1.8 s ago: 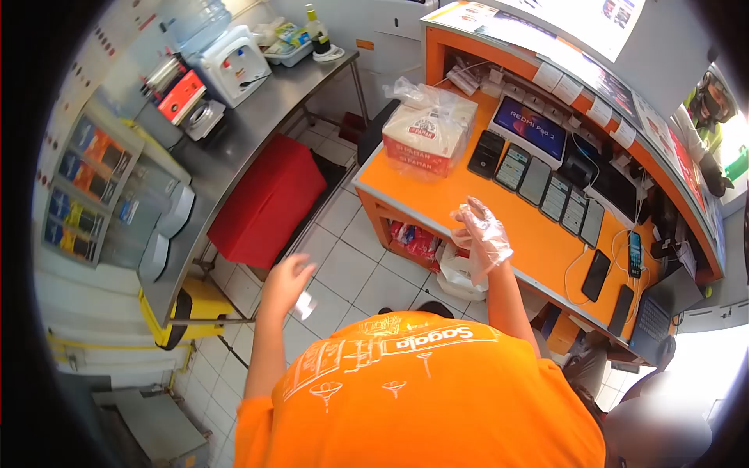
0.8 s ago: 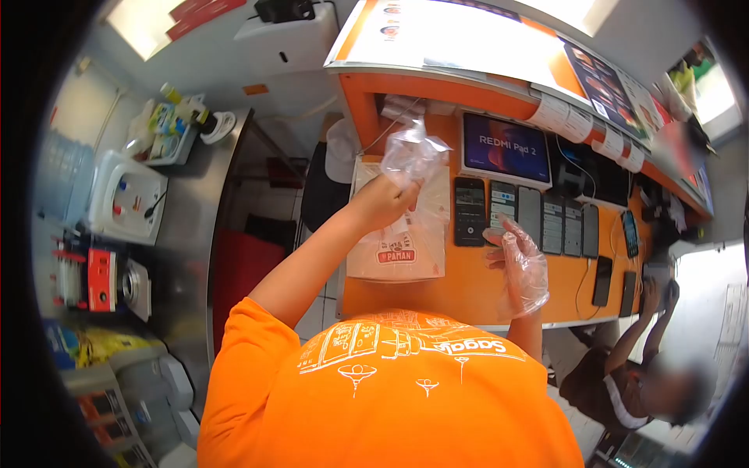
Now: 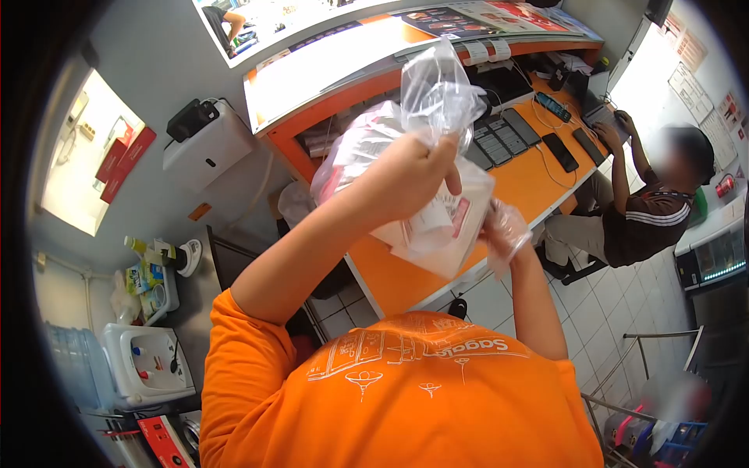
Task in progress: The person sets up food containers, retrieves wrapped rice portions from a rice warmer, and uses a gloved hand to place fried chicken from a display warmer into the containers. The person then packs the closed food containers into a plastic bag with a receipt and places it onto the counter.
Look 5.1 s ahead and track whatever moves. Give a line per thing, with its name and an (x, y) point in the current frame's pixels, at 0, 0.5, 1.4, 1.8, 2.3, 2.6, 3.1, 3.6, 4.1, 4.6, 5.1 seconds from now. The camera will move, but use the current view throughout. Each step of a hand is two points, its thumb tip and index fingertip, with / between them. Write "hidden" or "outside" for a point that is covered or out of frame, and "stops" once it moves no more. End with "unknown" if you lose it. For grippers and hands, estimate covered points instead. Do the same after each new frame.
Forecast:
clear plastic bag of food boxes: (410, 199) (444, 225) (559, 198) (590, 178) (571, 160) (552, 156) (553, 152) (555, 159) (558, 165) (561, 169) (552, 177)
white paper receipt: (428, 225) (450, 215) (567, 204) (617, 194) (598, 188) (585, 184) (557, 177) (548, 153) (543, 156) (554, 156) (559, 150)
left hand: (455, 137)/(448, 191) (446, 106)/(473, 156) (582, 144)/(584, 173) (623, 151)/(623, 173) (615, 199)/(611, 189) (591, 207)/(590, 190) (580, 160)/(580, 164) (568, 125)/(568, 146) (566, 123)/(557, 138) (573, 122)/(576, 141) (576, 108)/(585, 134)
right hand: (476, 205)/(469, 200) (508, 250)/(463, 238) (574, 232)/(540, 236) (584, 213)/(559, 221) (587, 193)/(557, 199) (583, 189)/(547, 193) (592, 184)/(548, 187) (590, 184)/(548, 188) (592, 184)/(547, 188) (589, 183)/(541, 192) (583, 177)/(538, 183)

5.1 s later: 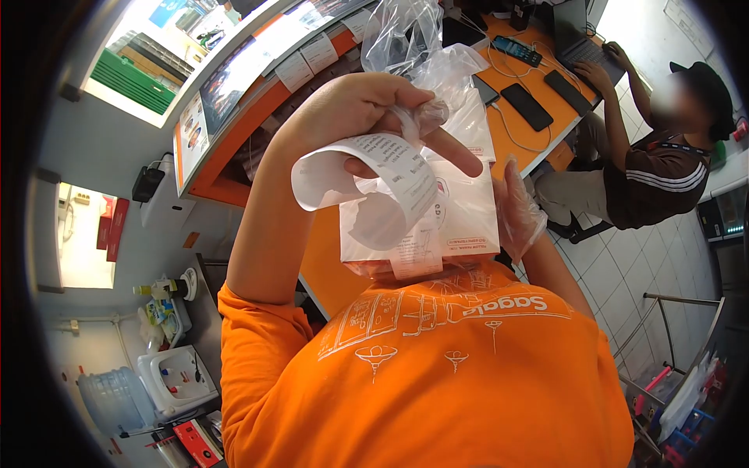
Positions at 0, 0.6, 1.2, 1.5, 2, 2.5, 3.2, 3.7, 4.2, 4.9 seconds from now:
clear plastic bag of food boxes: (431, 187) (458, 163) (507, 97) (524, 86) (532, 72) (525, 70) stops
white paper receipt: (366, 184) (410, 307) (543, 202) (585, 173) (595, 136) (583, 134) stops
left hand: (409, 86)/(429, 130) (480, 268)/(487, 288) (591, 161)/(592, 165) (612, 142)/(613, 146) (617, 102)/(614, 119) (607, 97)/(605, 122) (606, 101)/(601, 125) (603, 92)/(599, 116) (598, 95)/(593, 118) (604, 97)/(602, 119)
right hand: (519, 158)/(461, 171) (540, 163)/(491, 164) (561, 92)/(524, 96) (565, 84)/(532, 90) (567, 77)/(536, 82) (564, 77)/(535, 83) (564, 81)/(536, 87) stops

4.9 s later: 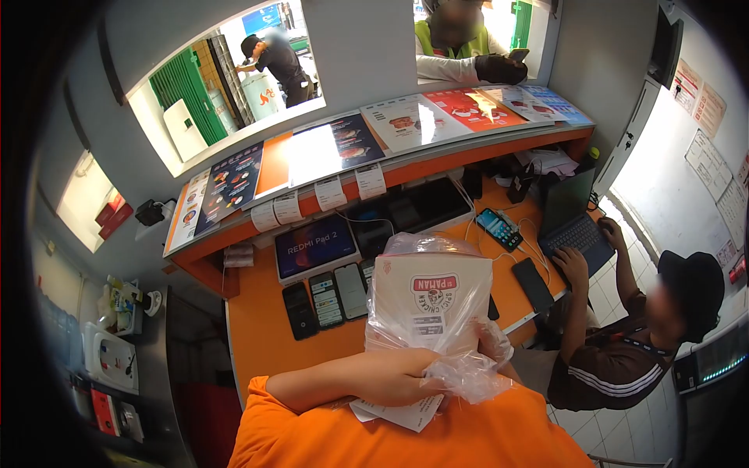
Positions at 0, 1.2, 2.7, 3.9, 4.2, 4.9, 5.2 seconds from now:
right hand: (494, 310)/(467, 304) (489, 310)/(464, 304) (482, 323)/(457, 312) (481, 321)/(460, 313) (480, 325)/(457, 314) (480, 319)/(455, 308) (479, 318)/(455, 309)

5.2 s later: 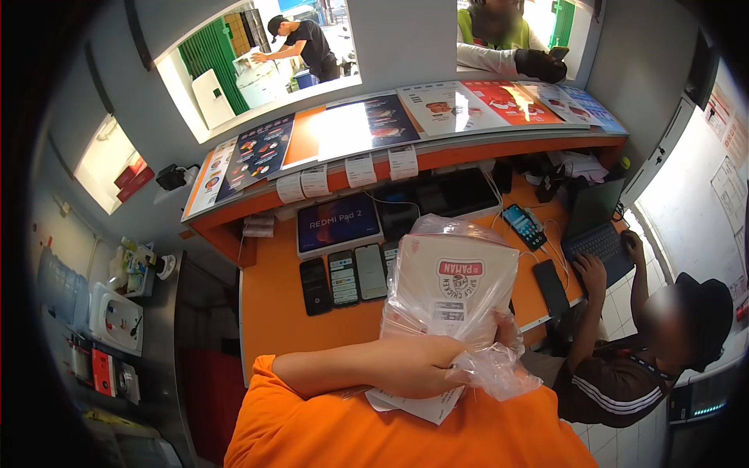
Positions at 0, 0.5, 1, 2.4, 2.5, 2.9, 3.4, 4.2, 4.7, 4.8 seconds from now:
clear plastic bag of food boxes: (453, 292) (450, 289) (450, 287) (389, 329) (374, 336) (348, 342) (353, 338) (361, 327) stops
white paper receipt: (415, 404) (416, 398) (415, 401) (347, 358) (329, 364) (304, 405) hidden hidden hidden hidden
left hand: (476, 378)/(479, 377) (472, 374)/(477, 372) (471, 372)/(480, 373) (371, 323)/(376, 328) (353, 328)/(359, 335) (338, 385)/(344, 361) (343, 388)/(348, 353) (344, 365)/(353, 346) (357, 365)/(352, 343) (356, 365)/(352, 345)
right hand: (499, 314)/(476, 302) (501, 309)/(474, 299) (502, 309)/(475, 300) (423, 325)/(420, 315) (410, 335)/(416, 320) (347, 373)/(350, 342) (356, 374)/(358, 353) (370, 366)/(364, 328) (379, 360)/(379, 321) (379, 361)/(379, 321)

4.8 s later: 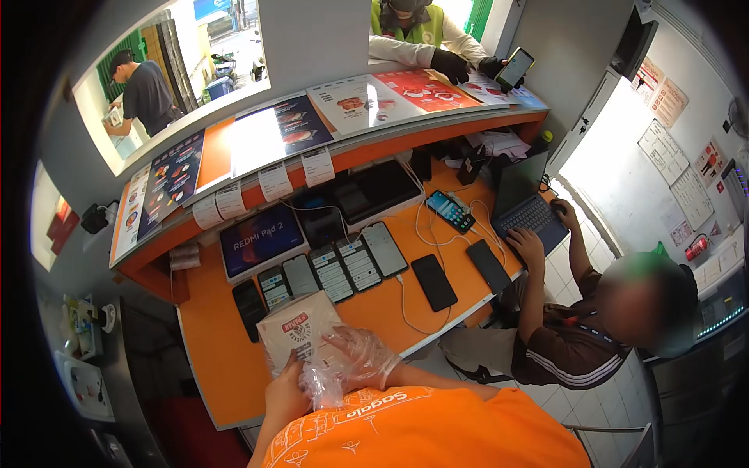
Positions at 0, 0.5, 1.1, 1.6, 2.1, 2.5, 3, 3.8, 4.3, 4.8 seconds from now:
right hand: (336, 377)/(323, 337) (339, 378)/(327, 339) (339, 380)/(328, 348) (344, 378)/(331, 349) (343, 375)/(330, 349) (346, 378)/(329, 350) (344, 363)/(334, 328) (360, 251)/(356, 210) (325, 345)/(305, 330) (318, 344)/(315, 316)

